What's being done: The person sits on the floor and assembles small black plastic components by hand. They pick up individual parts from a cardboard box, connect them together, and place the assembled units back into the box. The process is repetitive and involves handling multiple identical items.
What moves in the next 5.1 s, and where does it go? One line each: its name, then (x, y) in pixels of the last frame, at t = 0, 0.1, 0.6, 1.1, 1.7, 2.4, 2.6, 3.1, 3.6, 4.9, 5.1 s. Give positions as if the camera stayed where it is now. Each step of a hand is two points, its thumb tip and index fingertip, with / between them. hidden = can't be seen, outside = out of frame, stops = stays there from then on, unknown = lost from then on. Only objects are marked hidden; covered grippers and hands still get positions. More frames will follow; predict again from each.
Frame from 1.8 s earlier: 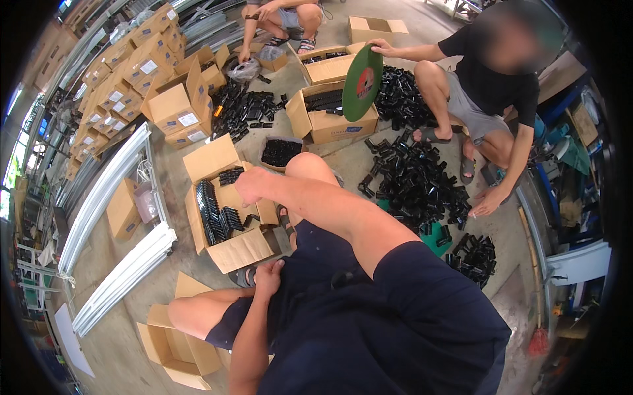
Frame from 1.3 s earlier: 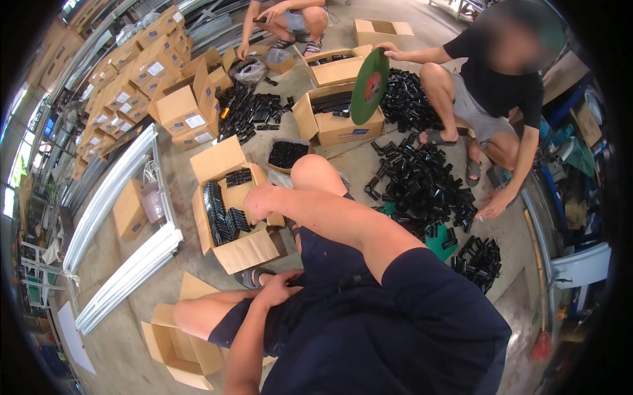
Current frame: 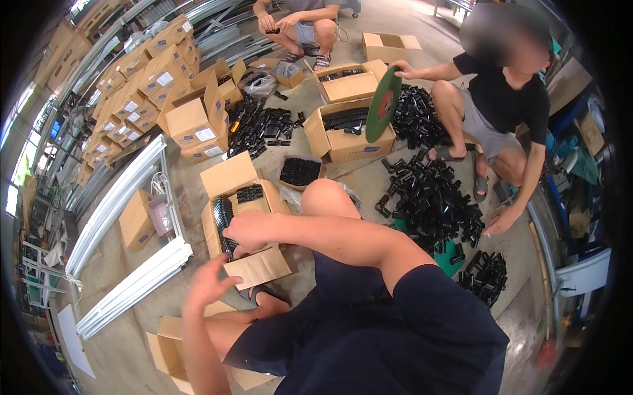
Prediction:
left hand: (239, 281)/(226, 256) (219, 261)/(206, 244) (266, 251)/(248, 222) (270, 239)/(265, 216) (260, 233)/(255, 214) (281, 243)/(274, 237) (270, 290)/(274, 284) (270, 250)/(264, 244) (269, 258)/(259, 248) (218, 236)/(212, 231) (211, 239)/(205, 235)

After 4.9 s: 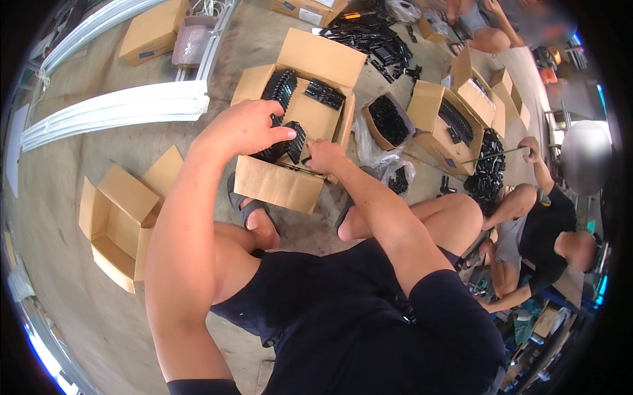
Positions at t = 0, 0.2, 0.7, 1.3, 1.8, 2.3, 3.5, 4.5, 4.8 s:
black metal clamp bracket pair: (295, 131) (289, 130) (286, 125) (306, 94) (479, 220) (389, 162) (390, 138) (416, 136) (424, 130)
left hand: (290, 135)/(276, 115) (277, 131)/(263, 114) (274, 131)/(260, 114) (296, 110)/(279, 110) (366, 136)/(363, 125) (334, 140)/(342, 139) (344, 148)/(342, 130) (342, 163)/(335, 128) (348, 152)/(346, 135)
right hand: (307, 158)/(315, 147) (301, 127)/(308, 122) (294, 126)/(297, 123) (308, 96)/(307, 95) (375, 127)/(373, 116) (344, 134)/(338, 123) (364, 136)/(360, 115) (346, 152)/(341, 142) (356, 139)/(351, 127)

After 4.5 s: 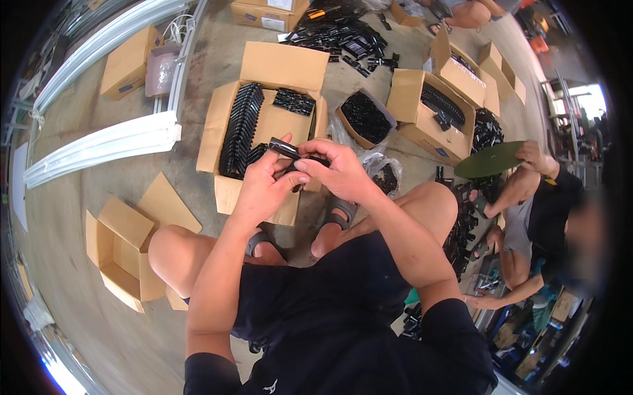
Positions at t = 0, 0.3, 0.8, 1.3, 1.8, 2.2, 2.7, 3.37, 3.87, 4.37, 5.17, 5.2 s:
black metal clamp bracket pair: (296, 156) (299, 143) (299, 145) (297, 147) (282, 137) (274, 142) (278, 145) (279, 134) (275, 145) (286, 142) (273, 127) (269, 125)
small black bolt: hidden hidden hidden hidden hidden hidden hidden (349, 102) (329, 127) (292, 140) (271, 131) (268, 129)
left hand: (301, 176)/(291, 140) (304, 164)/(303, 146) (305, 168)/(302, 149) (294, 159)/(288, 142) (281, 150)/(275, 139) (276, 157)/(262, 143) (277, 157)/(265, 142) (279, 146)/(266, 135) (279, 155)/(260, 139) (294, 154)/(275, 133) (270, 144)/(261, 131) (266, 143)/(258, 131)
right hand: (300, 165)/(298, 154) (310, 149)/(307, 136) (310, 152)/(307, 139) (328, 130)/(328, 118) (412, 114)/(412, 114) (363, 131)/(359, 128) (360, 123)/(363, 121) (353, 110)/(353, 99) (329, 136)/(325, 124) (310, 152)/(299, 142) (328, 127)/(323, 115) (331, 124)/(326, 114)

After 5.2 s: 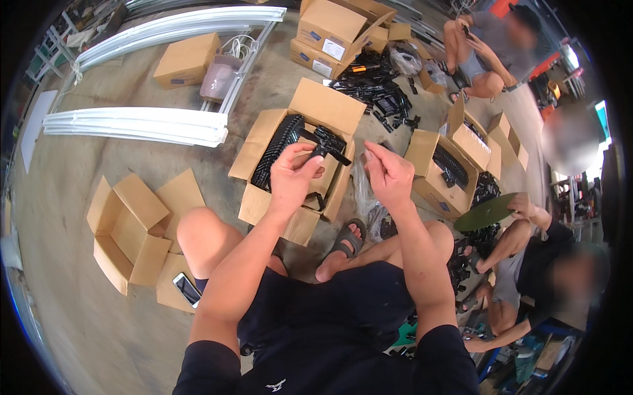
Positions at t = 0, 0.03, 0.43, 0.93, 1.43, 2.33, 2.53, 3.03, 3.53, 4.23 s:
black metal clamp bracket pair: (323, 147) (321, 145) (290, 140) (295, 146) (297, 145) (302, 142) (301, 138) (305, 147) (304, 141) (308, 137)
left hand: (319, 160)/(313, 149) (316, 157)/(310, 147) (280, 149)/(280, 141) (288, 150)/(288, 144) (290, 146)/(288, 142) (295, 150)/(292, 144) (296, 146)/(292, 141) (301, 149)/(296, 142) (300, 150)/(297, 143) (301, 147)/(301, 141)
right hand: (368, 154)/(367, 145) (371, 152)/(369, 144) (405, 146)/(406, 140) (373, 227)/(376, 223) (381, 219)/(380, 221) (317, 151)/(317, 148) (310, 144)/(310, 143) stops

